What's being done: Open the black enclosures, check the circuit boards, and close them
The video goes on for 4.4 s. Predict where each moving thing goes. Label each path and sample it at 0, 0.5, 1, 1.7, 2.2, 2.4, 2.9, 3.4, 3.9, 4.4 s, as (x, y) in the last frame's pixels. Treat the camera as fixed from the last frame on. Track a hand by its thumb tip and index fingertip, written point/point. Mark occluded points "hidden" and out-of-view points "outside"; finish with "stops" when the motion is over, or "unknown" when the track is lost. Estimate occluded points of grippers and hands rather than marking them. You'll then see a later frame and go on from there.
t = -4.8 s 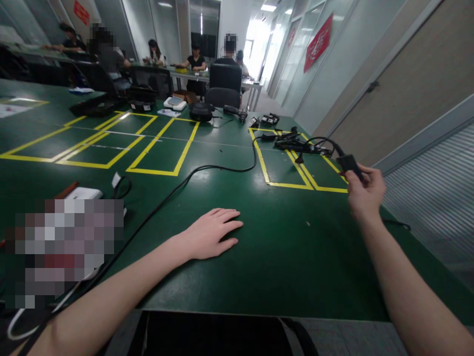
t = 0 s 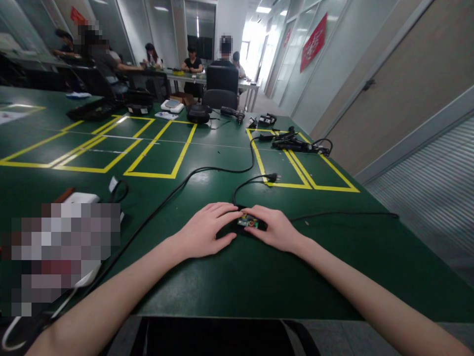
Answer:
black enclosure base: (240, 230) (239, 249) (234, 247) (235, 244) (230, 232) stops
black enclosure lid: (243, 210) (239, 212) (233, 206) (230, 207) (230, 203) stops
green circuit board with black power cord: (249, 221) (243, 222) (238, 224) (230, 223) (231, 218) (230, 216) (230, 216) (231, 215) (233, 217) (231, 229)
left hand: (233, 236)/(243, 220) (231, 247)/(241, 209) (229, 238)/(234, 213) (216, 223)/(215, 224) (219, 215)/(217, 217) (218, 215)/(217, 217) (217, 215)/(216, 217) (218, 213)/(217, 215) (217, 215)/(216, 219) (214, 227)/(213, 229)
right hand: (248, 225)/(242, 214) (241, 229)/(235, 217) (238, 233)/(232, 219) (242, 231)/(234, 211) (240, 227)/(231, 211) (238, 223)/(230, 207) (236, 220)/(231, 207) (247, 217)/(249, 218) (247, 215)/(247, 218) (245, 224)/(247, 230)

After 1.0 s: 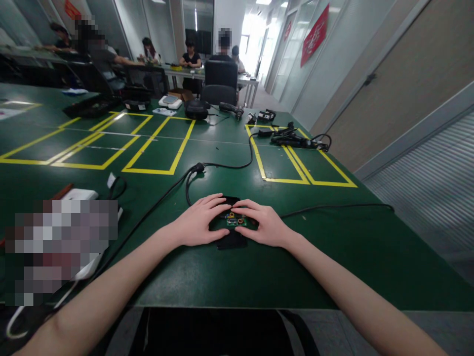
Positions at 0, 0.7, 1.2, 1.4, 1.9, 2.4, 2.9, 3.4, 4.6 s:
black enclosure base: (232, 241) (232, 239) (228, 227) (229, 226) (229, 226) (229, 226) (229, 226) (229, 226) (229, 222)
green circuit board with black power cord: (236, 220) (227, 219) (229, 213) (228, 211) (227, 212) (229, 210) (231, 212) (229, 224) (229, 218)
left hand: (227, 233)/(232, 209) (214, 218)/(213, 219) (217, 211)/(215, 213) (216, 210)/(215, 213) (215, 211)/(214, 213) (215, 208)/(215, 211) (215, 210)/(214, 214) (212, 222)/(211, 225) (212, 217)/(207, 222)
right hand: (236, 228)/(229, 215) (240, 226)/(231, 206) (238, 222)/(229, 207) (235, 218)/(228, 203) (234, 216)/(229, 203) (245, 212)/(247, 214) (245, 210)/(245, 214) (242, 219)/(245, 225) (244, 218)/(248, 226)

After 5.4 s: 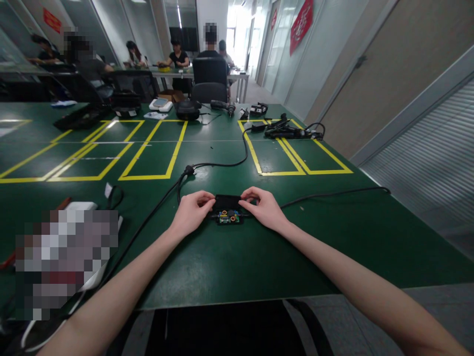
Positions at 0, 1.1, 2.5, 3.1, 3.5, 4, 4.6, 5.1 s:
black enclosure lid: (227, 203) (228, 212) (231, 213) (232, 217) (233, 215) stops
left hand: (215, 201)/(216, 202) (214, 193)/(217, 203) (221, 225)/(227, 212) (219, 224)/(222, 217) (223, 222)/(227, 214) (225, 223)/(230, 214) (227, 223)/(231, 213) (230, 222)/(232, 210)
right hand: (239, 202)/(240, 200) (243, 221)/(240, 218) (241, 223)/(235, 212) (236, 226)/(237, 216) (235, 223)/(236, 215) (235, 224)/(236, 216) (233, 225)/(232, 213) (234, 222)/(233, 211)

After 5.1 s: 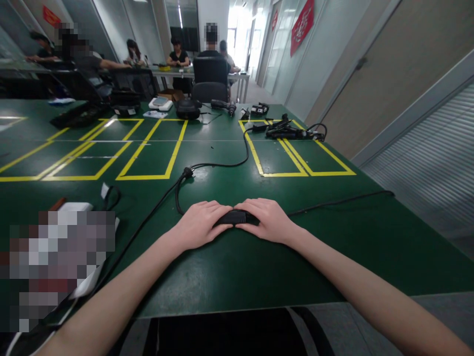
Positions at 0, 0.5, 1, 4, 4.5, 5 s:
black enclosure base: (235, 221) (235, 221) (234, 221) hidden (347, 174) (336, 178)
black enclosure lid: (235, 215) (235, 216) (234, 216) hidden (348, 170) (344, 170)

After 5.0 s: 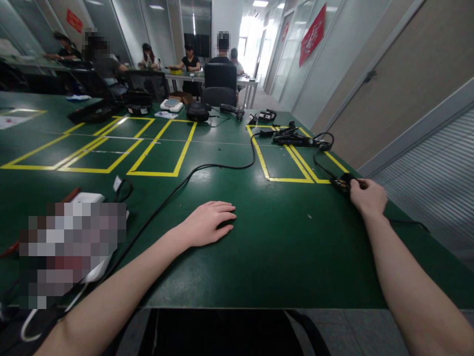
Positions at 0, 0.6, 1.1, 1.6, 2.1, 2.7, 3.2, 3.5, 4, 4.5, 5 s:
black enclosure base: (341, 186) (341, 188) (317, 208) (284, 236) (232, 280) (243, 229) (241, 232) (242, 242) (240, 242) (239, 233) (238, 228)
black enclosure lid: (350, 179) (349, 183) (320, 195) (282, 211) (226, 234) (239, 208) (238, 203) (236, 204) stops
green circuit board with black power cord: (341, 183) (343, 183) (318, 199) (284, 222) (233, 255) (245, 215) (244, 219) (244, 218) (242, 219) (236, 217) (235, 214)
left hand: (232, 227)/(237, 220) (232, 227)/(237, 221) (232, 227)/(237, 221) (232, 227)/(236, 221) (242, 233)/(229, 227) (235, 225)/(239, 212) (231, 231)/(234, 210) (232, 243)/(236, 209) (227, 220)/(229, 218) (223, 219)/(221, 220) (223, 215)/(222, 214)
right hand: (351, 183)/(352, 184) (351, 182)/(361, 178) unknown

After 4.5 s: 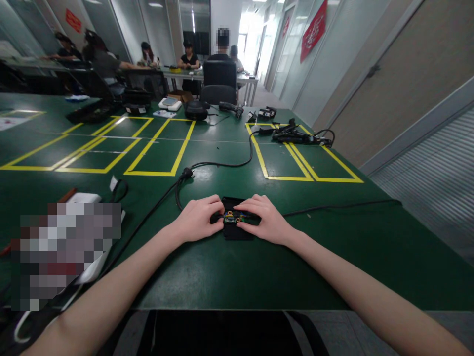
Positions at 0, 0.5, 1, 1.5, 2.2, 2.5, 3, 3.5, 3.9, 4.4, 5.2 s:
left hand: (220, 218)/(219, 219) (220, 215)/(220, 214) (220, 211)/(220, 211) (221, 212)/(220, 211) (220, 210)/(220, 209) (220, 206)/(216, 211) (216, 211)/(212, 220) (215, 221)/(212, 225) (216, 224)/(214, 226) stops
right hand: (238, 223)/(233, 211) (237, 220)/(232, 208) (236, 223)/(238, 207) (230, 224)/(234, 201) (249, 211)/(249, 211) (249, 207)/(250, 211) (251, 213)/(253, 217) (249, 222)/(251, 225) (249, 221)/(252, 223) (249, 223)/(250, 224) (250, 221)/(257, 230)

